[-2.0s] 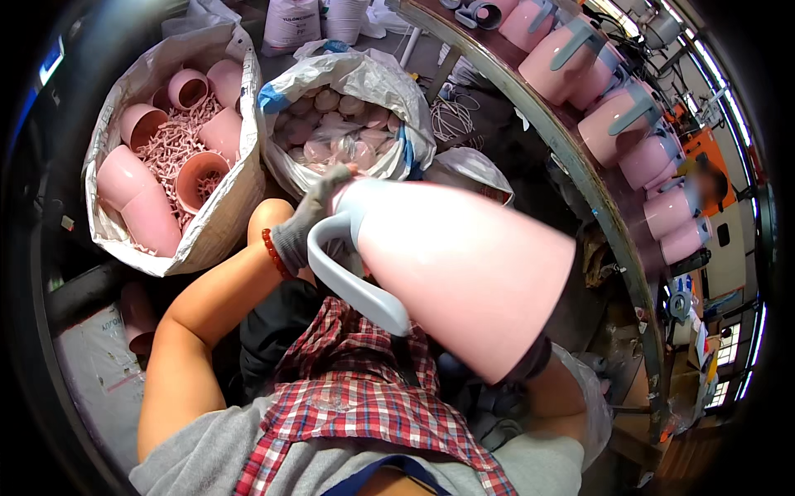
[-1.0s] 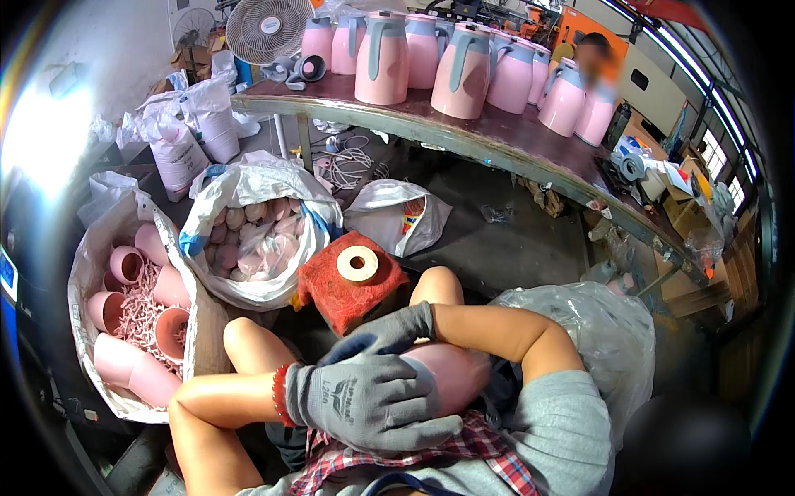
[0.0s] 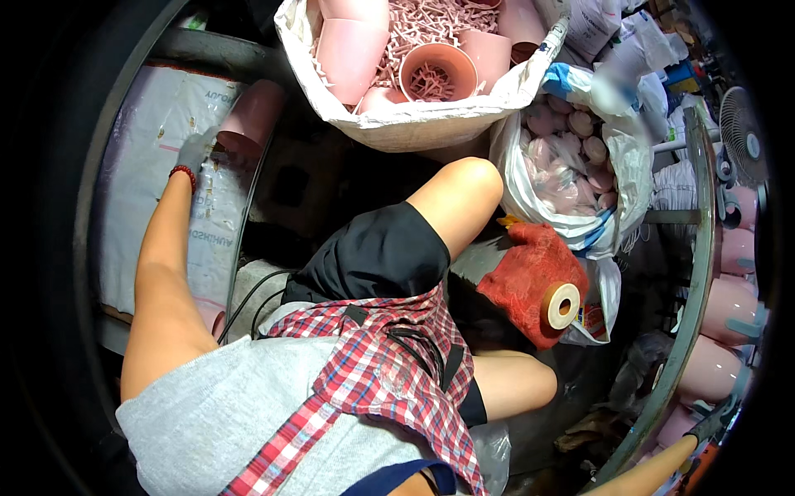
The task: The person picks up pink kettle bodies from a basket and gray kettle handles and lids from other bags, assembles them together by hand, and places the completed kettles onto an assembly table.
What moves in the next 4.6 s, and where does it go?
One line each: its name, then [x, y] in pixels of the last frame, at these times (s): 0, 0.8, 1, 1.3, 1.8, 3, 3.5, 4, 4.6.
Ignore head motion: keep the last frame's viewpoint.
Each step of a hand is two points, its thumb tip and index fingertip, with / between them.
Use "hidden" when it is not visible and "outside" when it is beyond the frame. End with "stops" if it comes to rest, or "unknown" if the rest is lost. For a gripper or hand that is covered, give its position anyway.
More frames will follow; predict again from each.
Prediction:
pink kettle with gray handle: [712, 372] [712, 356] stops
pink kettle body: [251, 119] [299, 54] [440, 123] [487, 265] [433, 277] [424, 240] [404, 252] [459, 320] [444, 357]
gray kettle top with handle: hidden hidden hidden hidden hidden hidden hidden [449, 482] [555, 388]
pink plastic sprue strip: hidden [357, 71] [507, 218] [542, 331] hidden hidden hidden hidden hidden
left hand: [212, 130]/[201, 132] [207, 46]/[226, 42] [359, 42]/[391, 45] [533, 233]/[576, 189] [484, 233]/[439, 246] [490, 196]/[492, 207] [435, 202]/[454, 218] [495, 372]/[542, 286] [460, 399]/[533, 321]

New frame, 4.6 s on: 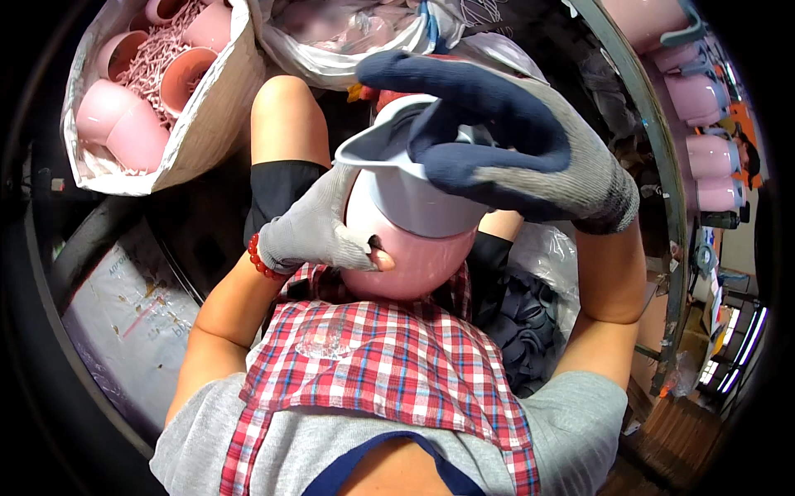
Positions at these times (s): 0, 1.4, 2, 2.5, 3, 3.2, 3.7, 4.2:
pink kettle body: [407, 246] [395, 245] [389, 244] [384, 142] [435, 81] [437, 91] [403, 87] [371, 22]
gray kettle top with handle: [416, 167] [394, 166] [408, 159] [365, 66] [459, 37] [466, 42] [419, 33] outside
cream ring-shaped block: [461, 89] [461, 89] [461, 89] [442, 94] outside outside [519, 23] [453, 87]
left hand: [393, 276]/[399, 139] [401, 261]/[386, 148] [415, 185]/[417, 125] [377, 107]/[323, 23] [457, 78]/outside [461, 85]/[430, 2] [414, 82]/[385, 15] [323, 11]/[299, 4]
right hand: [444, 181]/[386, 81] [411, 180]/[389, 145] [443, 158]/[411, 113] [423, 107]/[447, 66] [584, 12]/outside [519, 2]/outside [502, 23]/outside [480, 46]/[458, 36]

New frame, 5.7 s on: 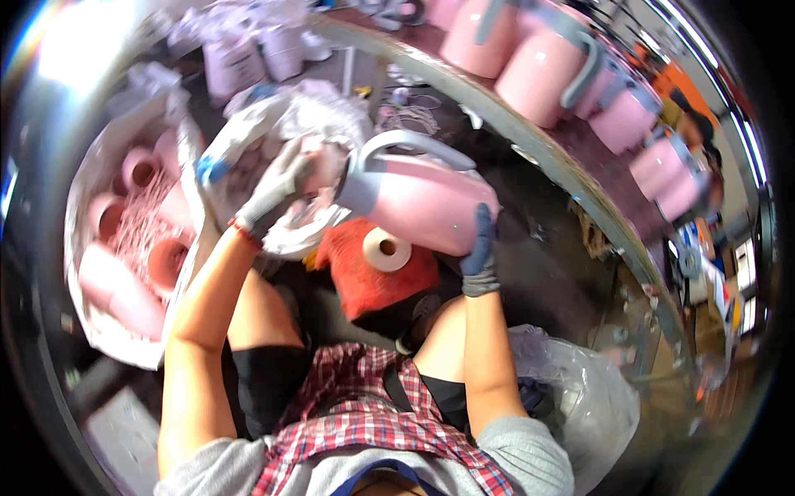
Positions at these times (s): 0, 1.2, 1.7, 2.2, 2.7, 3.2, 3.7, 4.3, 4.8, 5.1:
pink kettle body: [432, 206] [417, 367] [394, 483] [628, 137] [595, 107] [589, 126] [589, 126] [589, 126] [589, 126] hidden
gray kettle top with handle: [361, 184] [395, 430] outside [679, 98] [623, 66] hidden hidden [343, 494] [343, 494] hidden
round pink kettle lid: [323, 167] hidden hidden hidden [629, 54] hidden hidden hidden hidden hidden
pink kettle body: hidden hidden hidden hidden hidden [147, 378] [147, 378] [130, 412] [310, 426] [281, 409]
pink plastic sprue strip: hidden hidden hidden hidden hidden hidden hidden [120, 392] [298, 411] hidden
left hand: [305, 161]/[313, 144] [399, 489]/outside outside [105, 241]/[96, 191] [113, 387]/[104, 397] [195, 427]/[178, 429] [151, 401]/[158, 406] [131, 416]/[135, 404] [301, 460]/[274, 443] [236, 387]/[237, 401]
right hand: [467, 223]/[475, 205] [414, 302]/[394, 293] [378, 404]/[329, 362] [688, 147]/[672, 130] [618, 79]/[620, 86] [586, 98]/[582, 92] [426, 191]/[404, 147] [246, 403]/[195, 395] [343, 417]/[337, 388] [491, 167]/[489, 150]

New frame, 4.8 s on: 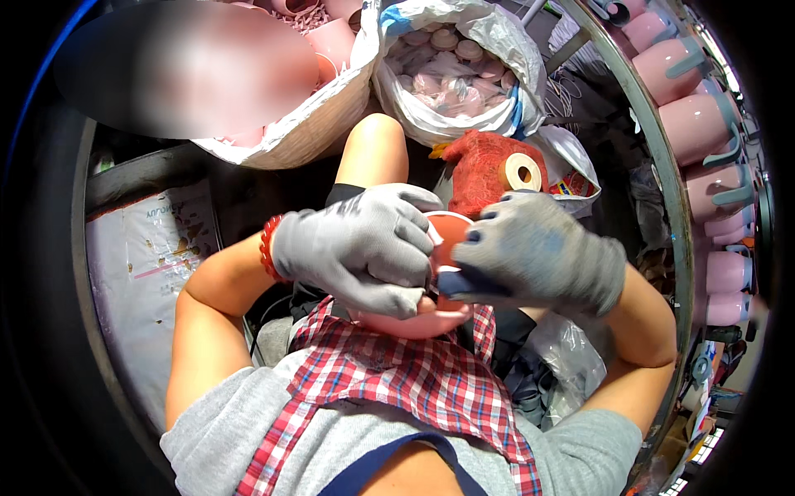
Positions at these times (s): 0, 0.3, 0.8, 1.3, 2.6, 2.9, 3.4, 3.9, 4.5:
pink kettle body: [420, 283] [414, 243] [449, 276] [424, 260] [465, 282] [462, 297] [462, 302] [446, 306] [483, 193]
gray kettle top with handle: hidden hidden hidden hidden [525, 242] [508, 240] [506, 250] [502, 249] [498, 129]
left hand: [412, 309]/[388, 275] [391, 189]/[368, 208] [465, 207]/[469, 165] [463, 184]/[462, 167] [436, 298]/[483, 205] [427, 296]/[479, 221] [431, 293]/[477, 227] [458, 247]/[506, 192] [502, 174]/[482, 79]
right hand: [469, 288]/[478, 257] [655, 175]/[658, 164] [570, 334]/[577, 319] [501, 437]/[518, 433] [598, 274]/[589, 241] [575, 259]/[564, 230] [570, 274]/[555, 246] [559, 275]/[550, 248] [494, 177]/[523, 146]

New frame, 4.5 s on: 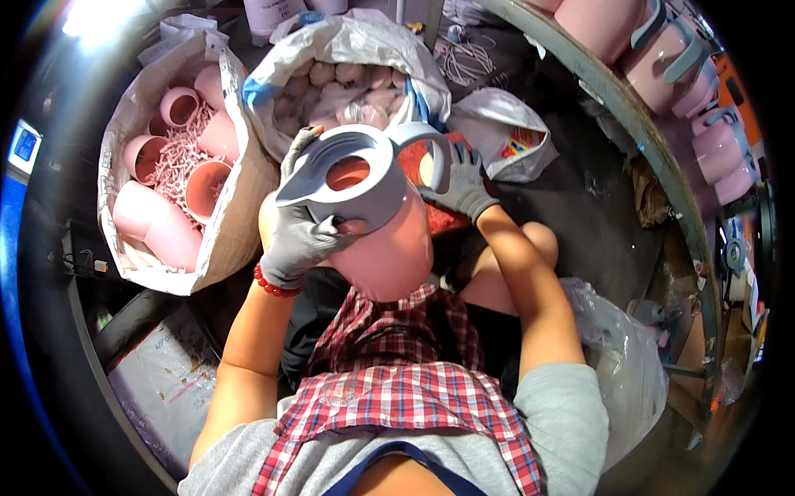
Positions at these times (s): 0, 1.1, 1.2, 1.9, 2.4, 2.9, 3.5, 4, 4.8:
pink kettle body: [379, 243] [416, 195] [390, 197] [505, 105] [500, 102] [492, 116] [470, 178] [476, 194] [479, 381]
gray kettle top with handle: [352, 180] [422, 141] [380, 133] [474, 40] [455, 47] [433, 72] [360, 169] [348, 181] [405, 351]
round pink kettle lid: hidden hidden hidden hidden hidden [359, 70] [326, 168] [298, 170] [684, 66]
cream ring-shaped block: [435, 167] [458, 94] [486, 118] [455, 174] stops
left hand: [370, 231]/[318, 131] [424, 192]/[396, 112] [390, 184]/[362, 118] [396, 79]/[401, 83] [406, 82]/[408, 84] [336, 83]/[344, 92] [320, 156]/[330, 125] [292, 167]/[325, 130] [421, 477]/[466, 469]
right hand: [422, 186]/[435, 140] [453, 107]/[472, 67] [474, 117]/[497, 88] [552, 112]/[532, 96] [550, 110]/[534, 105] [540, 119]/[524, 112] [521, 218]/[524, 196] [510, 236]/[518, 202] [400, 308]/[356, 275]

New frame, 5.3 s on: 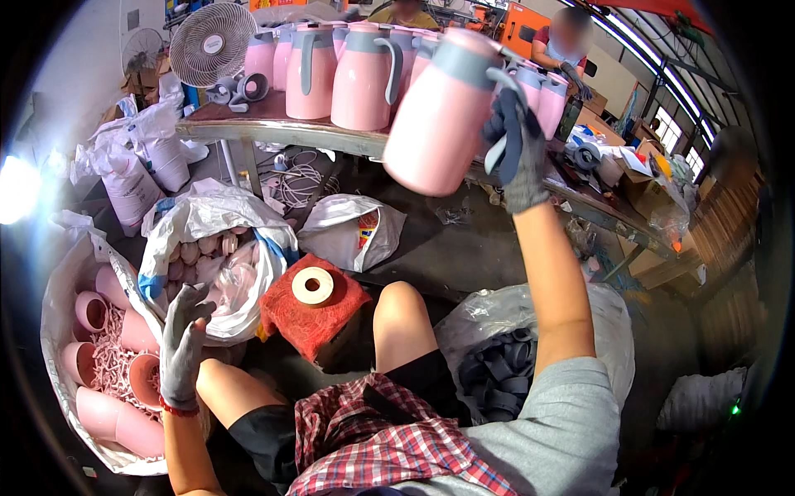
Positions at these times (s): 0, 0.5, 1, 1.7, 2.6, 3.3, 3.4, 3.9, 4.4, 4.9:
pink kettle body: [436, 129] [445, 98] [432, 109] stops
gray kettle top with handle: [470, 60] [447, 52] [443, 68] stops
pink kettle body: hidden hidden hidden hidden hidden outside outside outside outside [193, 397]
left hand: [198, 321]/[192, 286] [220, 293]/[216, 283] [231, 266]/[226, 260] [214, 209]/[210, 200] [210, 258]/[201, 253] [108, 462]/[99, 456] outside outside unknown
right hand: [513, 92]/[495, 79] [456, 64]/[452, 59] [434, 140]/[442, 114] [340, 243]/[331, 231] [332, 254]/[326, 245] [344, 236]/[343, 225] [343, 232]/[340, 224] [342, 247]/[334, 235] [274, 360]/[273, 359] [248, 410]/[253, 397]

